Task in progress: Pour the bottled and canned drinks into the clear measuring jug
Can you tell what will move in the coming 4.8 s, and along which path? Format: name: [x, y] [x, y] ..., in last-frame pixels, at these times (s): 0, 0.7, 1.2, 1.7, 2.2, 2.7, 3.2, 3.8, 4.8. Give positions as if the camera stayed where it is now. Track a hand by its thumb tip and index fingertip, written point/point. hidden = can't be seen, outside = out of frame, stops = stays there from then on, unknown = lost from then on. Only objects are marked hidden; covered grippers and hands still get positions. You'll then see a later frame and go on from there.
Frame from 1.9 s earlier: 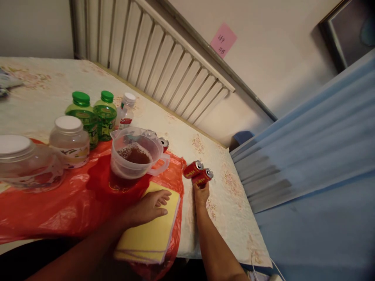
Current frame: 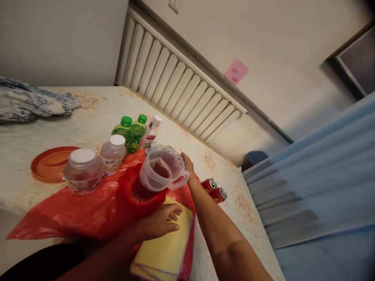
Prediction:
red drink can with yellow lettering: hidden [198, 196] [187, 212] [186, 213] stops
left hand: [176, 228]/[181, 215] [180, 225]/[181, 199] [180, 230]/[187, 203] [180, 230]/[187, 203] [182, 229]/[187, 201] [186, 229]/[185, 200] [185, 222]/[184, 198] [182, 219]/[183, 198] [185, 227]/[186, 203]
right hand: [176, 159]/[180, 152] [204, 200]/[210, 183] [185, 224]/[196, 198] [187, 224]/[196, 200] [187, 224]/[196, 202] [184, 227]/[192, 209] [183, 224]/[193, 205] [182, 227]/[189, 214] [183, 225]/[190, 208]

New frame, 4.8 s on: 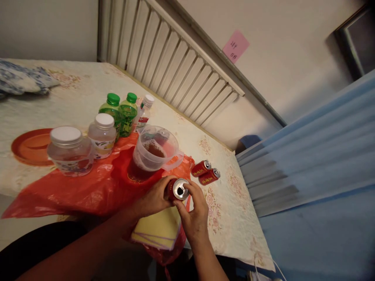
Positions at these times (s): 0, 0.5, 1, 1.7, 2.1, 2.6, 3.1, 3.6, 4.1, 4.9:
red drink can with yellow lettering: [178, 190] [178, 191] [178, 192] [180, 189] [178, 191] [178, 191] [174, 193] [169, 196] [167, 197] [152, 165]
clear measuring jug: [152, 153] [152, 153] [152, 153] [152, 153] [152, 153] [152, 153] [152, 153] [149, 155] [147, 146] [194, 172]
left hand: [180, 202]/[180, 181] [177, 205]/[180, 187] [175, 208]/[179, 191] [179, 199]/[179, 180] [178, 197]/[179, 181] [178, 198]/[180, 181] [169, 206]/[176, 183] [162, 215]/[172, 186] [162, 218]/[172, 185] [152, 178]/[151, 159]
right hand: [177, 199]/[183, 185] [180, 196]/[186, 182] [182, 195]/[187, 183] [177, 198]/[187, 177] [176, 200]/[184, 180] [176, 203]/[183, 182] [176, 202]/[182, 181] [185, 155]/[173, 161] [182, 137]/[183, 149] [228, 149]/[234, 166]

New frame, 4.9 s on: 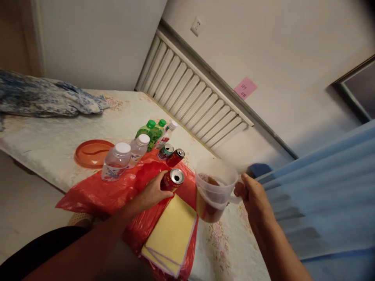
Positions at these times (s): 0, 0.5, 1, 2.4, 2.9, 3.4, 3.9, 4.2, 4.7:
clear measuring jug: [214, 190] [208, 198] [205, 198] stops
right hand: [242, 174]/[247, 191] [232, 181]/[239, 198] [226, 180]/[234, 194] [223, 178]/[233, 192] stops

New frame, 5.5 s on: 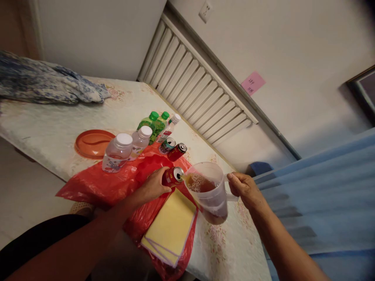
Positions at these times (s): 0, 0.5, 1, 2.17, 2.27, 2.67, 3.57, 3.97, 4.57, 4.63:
red drink can with yellow lettering: [172, 176] [172, 177] [172, 177] [174, 178] [174, 178] [175, 190] [185, 206] [191, 215] [223, 241] [226, 246]
clear measuring jug: [207, 192] [207, 192] [206, 192] [203, 182] [203, 179] [194, 166] [174, 163] stops
left hand: [170, 188]/[172, 170] [169, 188]/[172, 170] [169, 189]/[172, 170] [171, 191]/[173, 169] [171, 192]/[173, 170] [167, 208]/[175, 180] [177, 226]/[189, 199] [193, 232]/[194, 203] [238, 267]/[223, 228] [242, 272]/[226, 231]
right hand: [227, 174]/[235, 189] [226, 174]/[235, 189] [225, 174]/[234, 189] [233, 170]/[234, 187] [234, 167]/[234, 184] [223, 159]/[220, 171] [205, 166]/[195, 170] [212, 215]/[206, 211] [222, 272]/[225, 234] [222, 276]/[225, 235]

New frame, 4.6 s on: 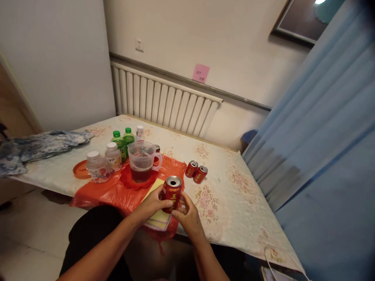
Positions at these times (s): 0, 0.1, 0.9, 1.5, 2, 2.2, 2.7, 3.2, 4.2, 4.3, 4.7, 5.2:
red drink can with yellow lettering: [172, 194] [173, 195] [181, 203] [178, 203] [179, 203] [180, 204] [181, 205] [182, 208] [181, 207] [181, 207] [182, 209] [192, 206]
left hand: [175, 202]/[175, 187] [176, 203]/[176, 188] [183, 214]/[182, 198] [178, 216]/[176, 196] [179, 216]/[176, 197] [178, 215]/[176, 197] [177, 216]/[178, 195] [176, 222]/[180, 197] [181, 225]/[180, 197] [182, 226]/[180, 196] [183, 226]/[181, 200] [166, 204]/[169, 194]
right hand: [172, 212]/[178, 191] [171, 213]/[178, 191] [175, 218]/[185, 197] [171, 221]/[177, 198] [171, 219]/[178, 199] [171, 221]/[178, 201] [174, 221]/[180, 201] [175, 224]/[181, 202] [176, 222]/[182, 198] [175, 222]/[182, 197] [175, 225]/[182, 197] [187, 215]/[194, 197]

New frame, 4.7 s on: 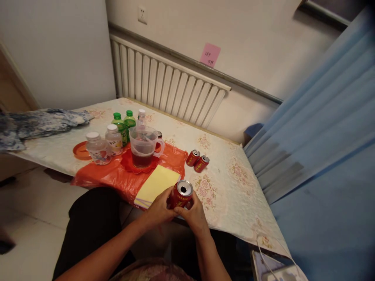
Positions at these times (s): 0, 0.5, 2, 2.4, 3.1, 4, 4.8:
red drink can with yellow lettering: [182, 195] [192, 192] [213, 167] [212, 166] [212, 167] [212, 167] [207, 167]
left hand: [182, 211]/[182, 186] [165, 190]/[169, 180] [165, 181]/[166, 175] [166, 181]/[167, 175] [166, 181]/[167, 175] [166, 181]/[167, 175] [164, 179]/[166, 179]
right hand: [175, 209]/[183, 183] [186, 201]/[194, 184] [208, 172]/[213, 167] [207, 171]/[212, 166] [206, 174]/[212, 169] [208, 175]/[214, 170] [182, 167]/[182, 164]

